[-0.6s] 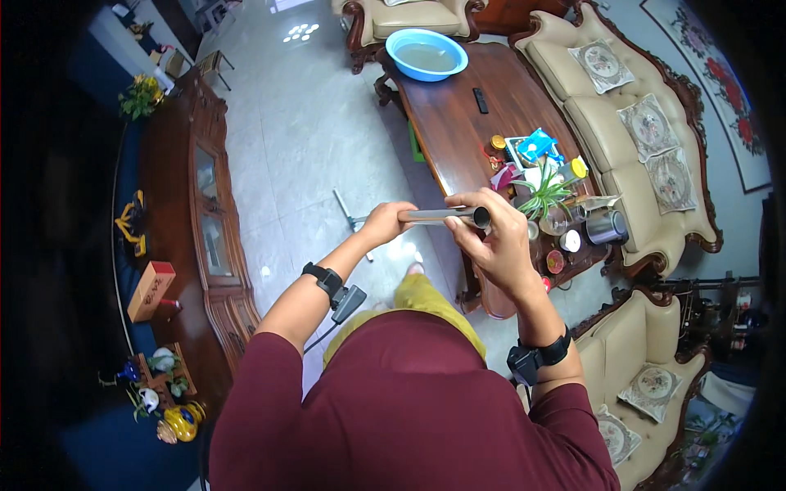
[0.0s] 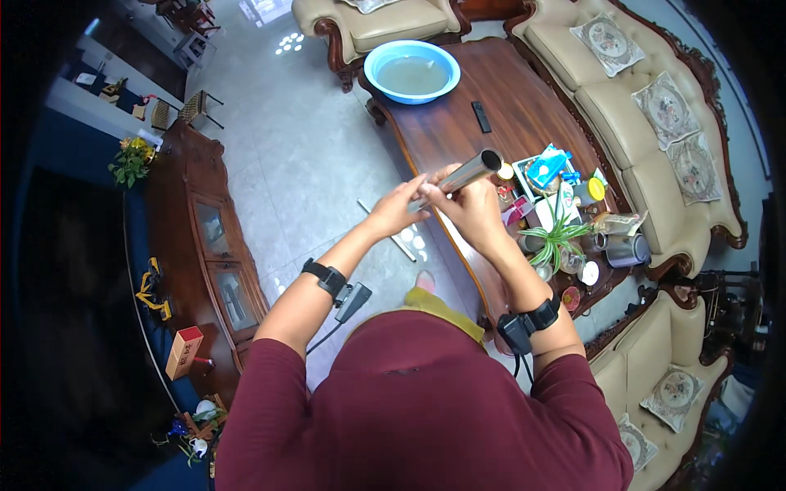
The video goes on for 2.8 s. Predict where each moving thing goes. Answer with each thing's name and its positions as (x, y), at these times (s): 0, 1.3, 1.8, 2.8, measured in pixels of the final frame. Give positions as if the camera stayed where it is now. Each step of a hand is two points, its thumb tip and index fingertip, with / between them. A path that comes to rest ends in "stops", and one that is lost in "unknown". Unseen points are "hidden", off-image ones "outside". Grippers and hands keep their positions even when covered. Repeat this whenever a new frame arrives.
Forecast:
floor squeegee with long metal handle: (432, 196) (477, 182) (476, 210) (466, 208)
left hand: (427, 213)/(425, 178) (269, 157)/(273, 154) (261, 138)/(263, 139) (350, 70)/(353, 69)
right hand: (427, 192)/(437, 187) (492, 163)/(505, 174) (473, 194)/(496, 212) (448, 184)/(459, 185)

